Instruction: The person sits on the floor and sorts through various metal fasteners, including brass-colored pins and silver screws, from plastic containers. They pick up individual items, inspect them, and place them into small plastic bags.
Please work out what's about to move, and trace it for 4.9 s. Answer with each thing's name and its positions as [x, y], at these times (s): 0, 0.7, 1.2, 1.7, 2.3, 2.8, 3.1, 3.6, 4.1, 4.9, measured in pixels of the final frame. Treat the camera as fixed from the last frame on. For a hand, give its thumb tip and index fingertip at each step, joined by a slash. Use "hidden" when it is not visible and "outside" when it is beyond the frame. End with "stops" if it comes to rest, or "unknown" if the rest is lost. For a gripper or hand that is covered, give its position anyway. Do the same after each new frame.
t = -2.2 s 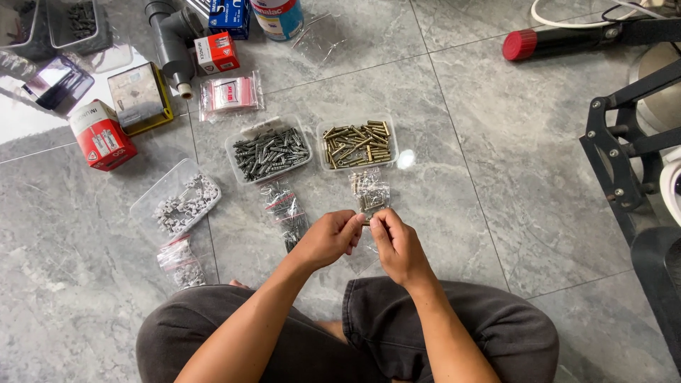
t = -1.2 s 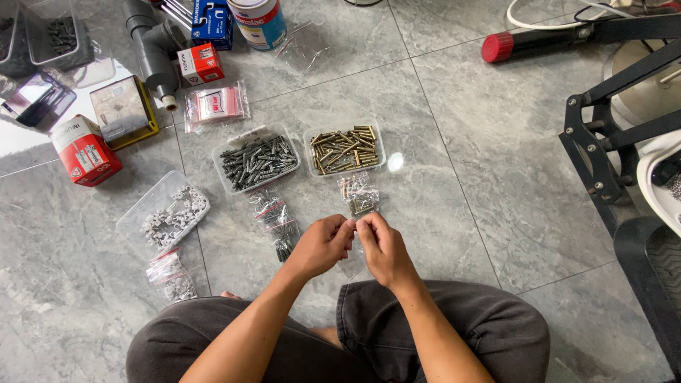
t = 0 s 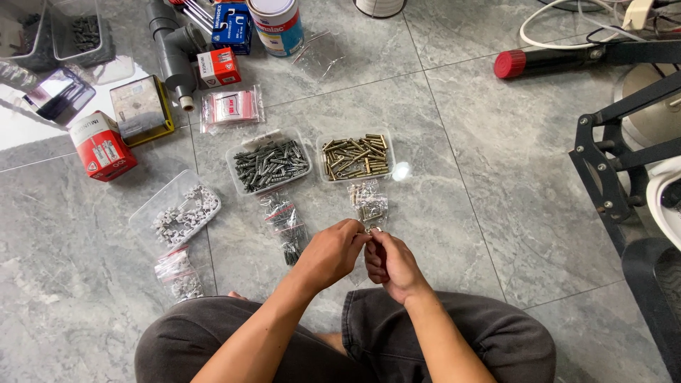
small brass-colored bolt fastener: [369, 234] [368, 237] [368, 261] [360, 307] [359, 271] [392, 282] [402, 255] [360, 251] [363, 251] [379, 235]
left hand: [365, 235]/[361, 237] [365, 240]/[360, 244] [365, 264]/[358, 272] [353, 294]/[339, 324] [357, 263]/[350, 289] [385, 277]/[372, 297] [394, 243]/[387, 272] [354, 240]/[349, 266] [360, 241]/[352, 266] [376, 231]/[363, 247]
right hand: [371, 229]/[370, 250] [370, 228]/[376, 259] [377, 256]/[367, 279] [374, 315]/[373, 310] [363, 274]/[367, 289] [402, 284]/[394, 296] [408, 259]/[402, 268] [362, 259]/[361, 264] [367, 258]/[365, 260] [386, 235]/[377, 257]

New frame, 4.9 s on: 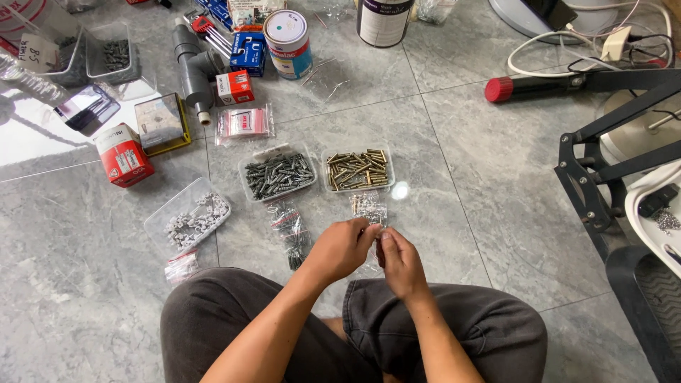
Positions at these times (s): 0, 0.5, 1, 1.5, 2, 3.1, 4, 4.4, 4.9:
left hand: [376, 228]/[364, 244] [372, 238]/[361, 248] [364, 230]/[358, 249] [371, 241]/[356, 250] [369, 237]/[359, 244] [368, 234]/[357, 245] [366, 228]/[358, 249] [373, 237]/[358, 244] [377, 243]/[363, 243]

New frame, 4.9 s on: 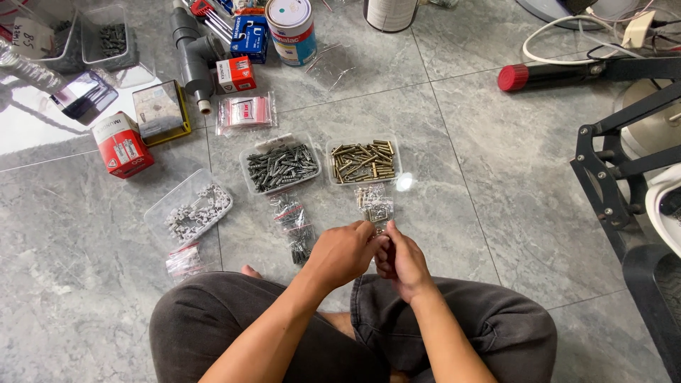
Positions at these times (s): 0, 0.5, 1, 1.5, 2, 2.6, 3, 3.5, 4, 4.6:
left hand: [382, 240]/[368, 240] [380, 239]/[368, 239] [371, 221]/[366, 249] [374, 231]/[364, 246] [371, 226]/[362, 249] [376, 239]/[364, 247] [378, 233]/[371, 249] [379, 238]/[366, 247] [375, 234]/[363, 247] [377, 232]/[370, 250]
right hand: [388, 220]/[383, 247] [384, 224]/[379, 250] [382, 234]/[378, 248] [382, 229]/[376, 253] [384, 228]/[373, 251] [389, 227]/[383, 256] [394, 225]/[384, 250] [388, 223]/[383, 251] stops

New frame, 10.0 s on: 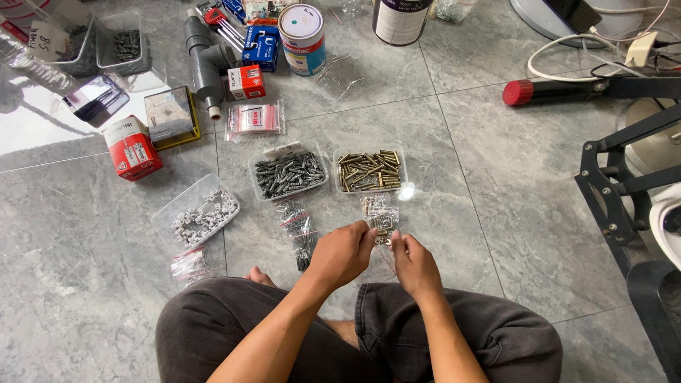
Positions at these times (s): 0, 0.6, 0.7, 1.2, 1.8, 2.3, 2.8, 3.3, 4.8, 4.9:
right hand: [389, 236]/[391, 258] [380, 257]/[388, 263] [387, 242]/[390, 251] [381, 240]/[380, 258] [388, 231]/[384, 256] [384, 235]/[379, 260] [387, 237]/[382, 257] [381, 246]/[380, 255] [384, 235]/[378, 255] [384, 235]/[378, 258]

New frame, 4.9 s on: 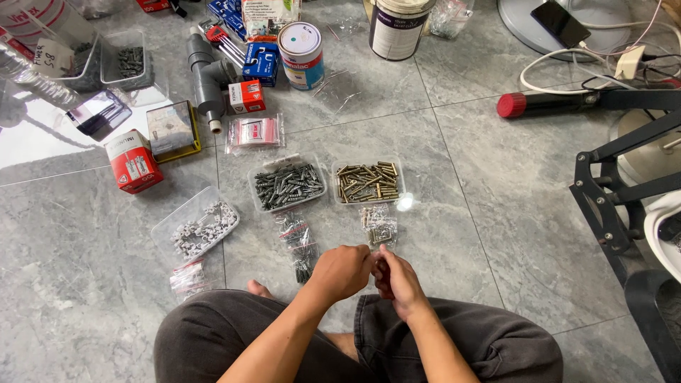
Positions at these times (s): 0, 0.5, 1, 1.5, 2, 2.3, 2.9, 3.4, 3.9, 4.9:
small brass-colored bolt fastener: [375, 253] [374, 256] [379, 250] [375, 251] [378, 252] [381, 252] [380, 255] [377, 257] [364, 266] [346, 244]
left hand: [373, 256]/[361, 268] [375, 252]/[360, 262] [380, 249]/[356, 267] [373, 240]/[358, 260] [374, 241]/[358, 261] [380, 253]/[367, 257] [375, 251]/[359, 261] [374, 261]/[358, 268] [346, 249]/[327, 248] [341, 248]/[324, 251]
right hand: [382, 245]/[376, 268] [380, 251]/[375, 266] [381, 247]/[369, 260] [384, 253]/[383, 265] [386, 247]/[389, 268] [385, 244]/[390, 273] [385, 243]/[387, 271] [380, 248]/[381, 273] [356, 269]/[356, 267] [350, 250]/[355, 245]

